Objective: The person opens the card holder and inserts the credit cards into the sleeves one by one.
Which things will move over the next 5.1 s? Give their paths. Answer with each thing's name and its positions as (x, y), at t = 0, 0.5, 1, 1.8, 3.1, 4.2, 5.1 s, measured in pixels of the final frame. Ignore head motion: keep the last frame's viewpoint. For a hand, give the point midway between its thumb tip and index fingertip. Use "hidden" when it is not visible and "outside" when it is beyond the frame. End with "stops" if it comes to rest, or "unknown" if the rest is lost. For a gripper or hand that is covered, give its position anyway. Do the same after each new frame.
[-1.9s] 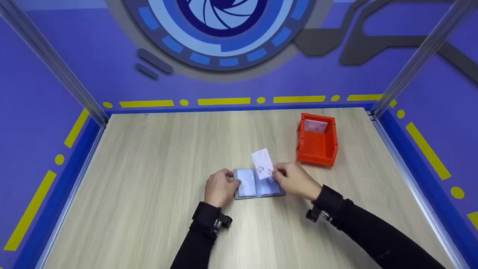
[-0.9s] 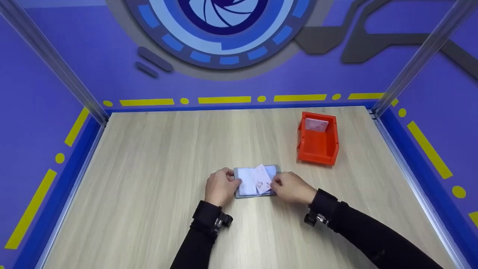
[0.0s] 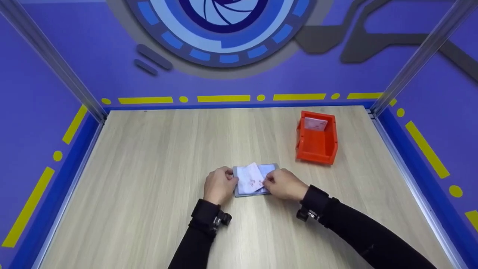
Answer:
right hand: (268, 188) (267, 188) (268, 188) (265, 188) (275, 170) (274, 171) (261, 165)

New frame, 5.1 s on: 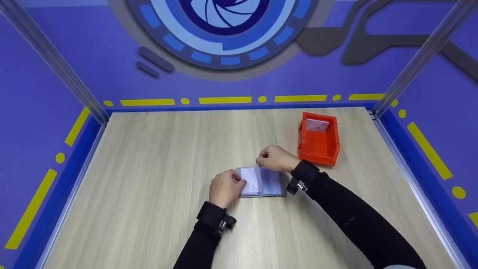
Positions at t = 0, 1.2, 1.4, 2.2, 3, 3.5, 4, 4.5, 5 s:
pale pink patterned card: (317, 126) (317, 126) (317, 126) (317, 126) (317, 126) (317, 126) (318, 125) (319, 121) (323, 114)
right hand: (262, 167) (256, 170) (258, 172) (287, 144) (331, 125) (331, 122) (333, 124) stops

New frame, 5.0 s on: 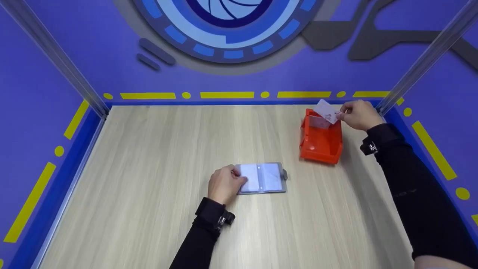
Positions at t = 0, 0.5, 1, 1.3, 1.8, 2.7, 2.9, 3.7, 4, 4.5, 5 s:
pale pink patterned card: (327, 111) (321, 105) (284, 125) (271, 150) (266, 169) (265, 171) (269, 170) (265, 172) (265, 174) (260, 175) (256, 176)
right hand: (340, 119) (330, 119) (297, 139) (286, 161) (281, 178) (280, 181) (282, 180) (281, 184) (281, 186) (277, 188) (273, 189)

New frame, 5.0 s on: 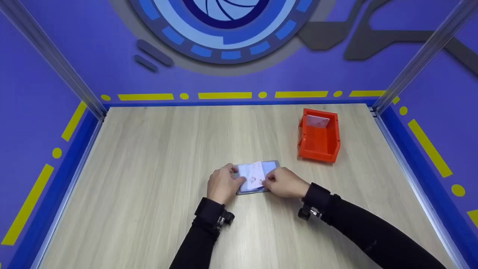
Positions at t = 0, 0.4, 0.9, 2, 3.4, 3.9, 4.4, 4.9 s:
right hand: (271, 188) (268, 189) (271, 187) (263, 188) (282, 169) (282, 176) (285, 178) (284, 181)

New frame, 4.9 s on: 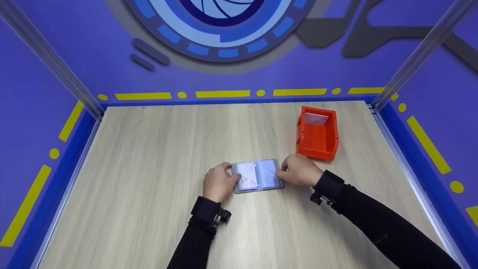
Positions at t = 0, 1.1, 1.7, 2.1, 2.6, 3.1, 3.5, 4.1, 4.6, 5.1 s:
gray card holder with clear sleeves: (258, 176) (257, 175) (263, 174) (267, 172) (256, 177) (252, 179) stops
left hand: (238, 173) (238, 173) (236, 172) (244, 176) (242, 178) (229, 170) (228, 172) (237, 174) (241, 174) (243, 181)
right hand: (283, 179) (286, 173) (292, 167) (289, 163) (264, 166) (249, 170) (251, 179) (260, 184) stops

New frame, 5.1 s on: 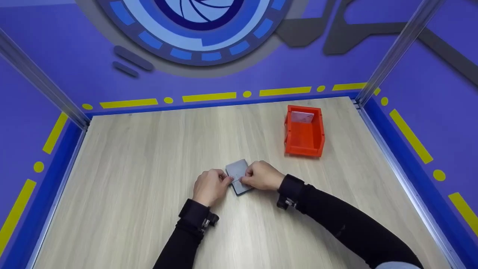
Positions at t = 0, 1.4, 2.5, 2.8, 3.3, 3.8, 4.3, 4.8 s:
gray card holder with clear sleeves: (240, 177) (240, 176) (246, 166) (246, 172) (250, 175) stops
left hand: (233, 183) (232, 184) (231, 178) (231, 179) (234, 180) (239, 179) (238, 174) (238, 175)
right hand: (250, 184) (247, 171) (250, 169) (245, 178) (260, 168) (267, 178) (265, 183) (261, 188)

